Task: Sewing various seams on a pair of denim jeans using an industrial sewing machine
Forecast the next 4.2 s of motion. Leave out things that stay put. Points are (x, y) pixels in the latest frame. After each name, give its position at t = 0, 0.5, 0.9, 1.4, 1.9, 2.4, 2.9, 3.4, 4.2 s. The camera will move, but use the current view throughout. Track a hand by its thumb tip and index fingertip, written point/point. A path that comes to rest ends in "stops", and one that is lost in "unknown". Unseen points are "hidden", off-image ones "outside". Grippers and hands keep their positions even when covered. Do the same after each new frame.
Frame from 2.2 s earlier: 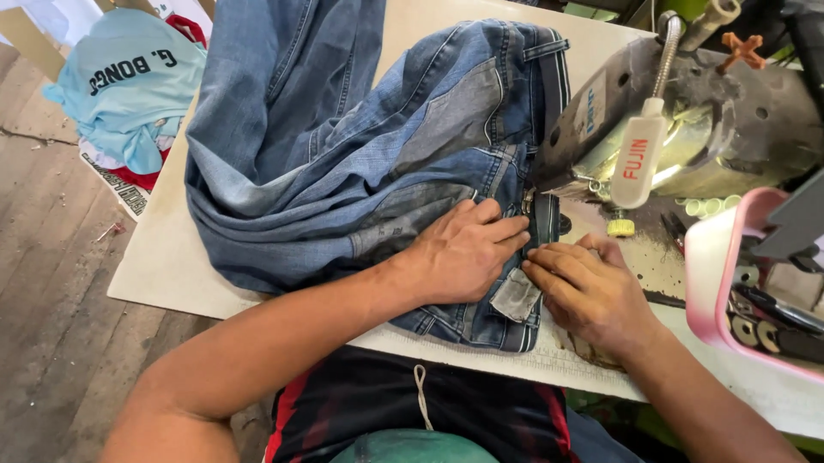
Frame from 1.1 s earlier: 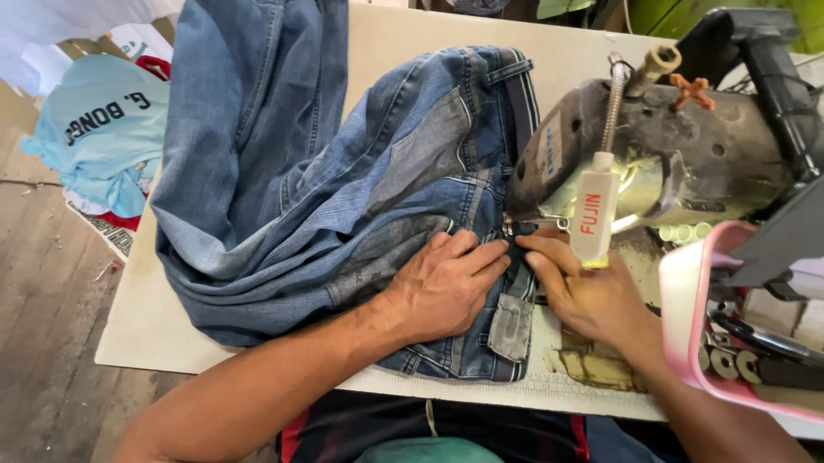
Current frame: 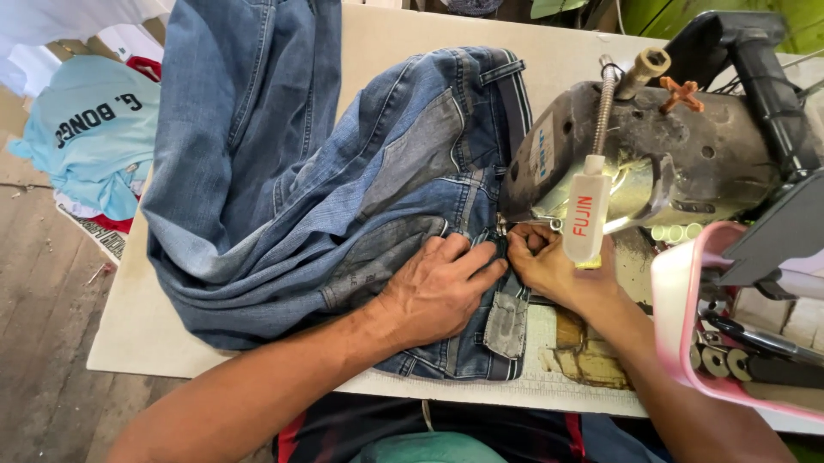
left hand: (482, 283)/(505, 262) (490, 273)/(498, 268) (489, 267)/(497, 264) (488, 270)/(495, 264) (488, 271)/(497, 264) (490, 270)/(499, 262) (482, 277)/(500, 259) (481, 276)/(499, 251) (489, 271)/(488, 258)
right hand: (497, 234)/(493, 215) (500, 233)/(495, 217) (506, 238)/(501, 223) (519, 260)/(514, 246) (512, 259)/(503, 247) (509, 261)/(506, 247) (507, 258)/(506, 245) (509, 256)/(506, 237) (531, 288)/(508, 273)

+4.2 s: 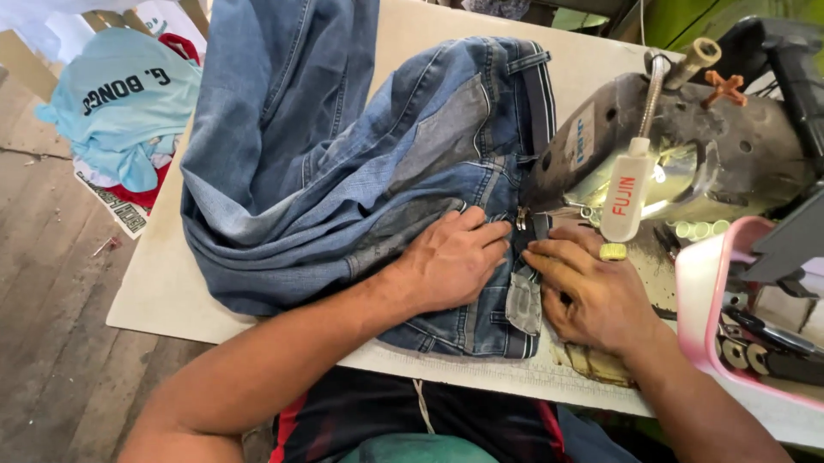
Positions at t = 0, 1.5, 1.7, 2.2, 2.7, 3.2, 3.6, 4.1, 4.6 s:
left hand: (507, 259)/(506, 247) (514, 272)/(513, 279) (503, 267)/(502, 275) (517, 276)/(501, 275) (511, 288)/(506, 280) (520, 264)/(517, 268) (527, 260)/(527, 268) (515, 242)/(520, 248) (512, 242)/(517, 242)
right hand: (546, 280)/(525, 263) (540, 292)/(525, 287) (540, 290)/(525, 285) (544, 293)/(525, 287) (538, 288)/(527, 283) (536, 286)/(539, 260) (542, 307)/(534, 308) (538, 308)/(533, 308) (539, 311)/(529, 293)

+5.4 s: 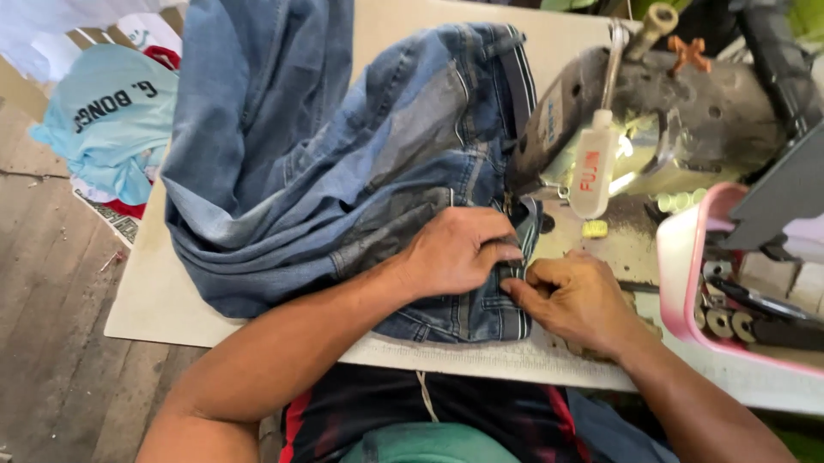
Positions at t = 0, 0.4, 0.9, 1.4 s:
left hand: (520, 250)/(510, 251) (522, 236)/(512, 230) (522, 229)/(527, 209) (500, 240)/(503, 228)
right hand: (511, 287)/(532, 302) (508, 294)/(534, 307) (557, 286)/(537, 269) (542, 283)/(514, 265)

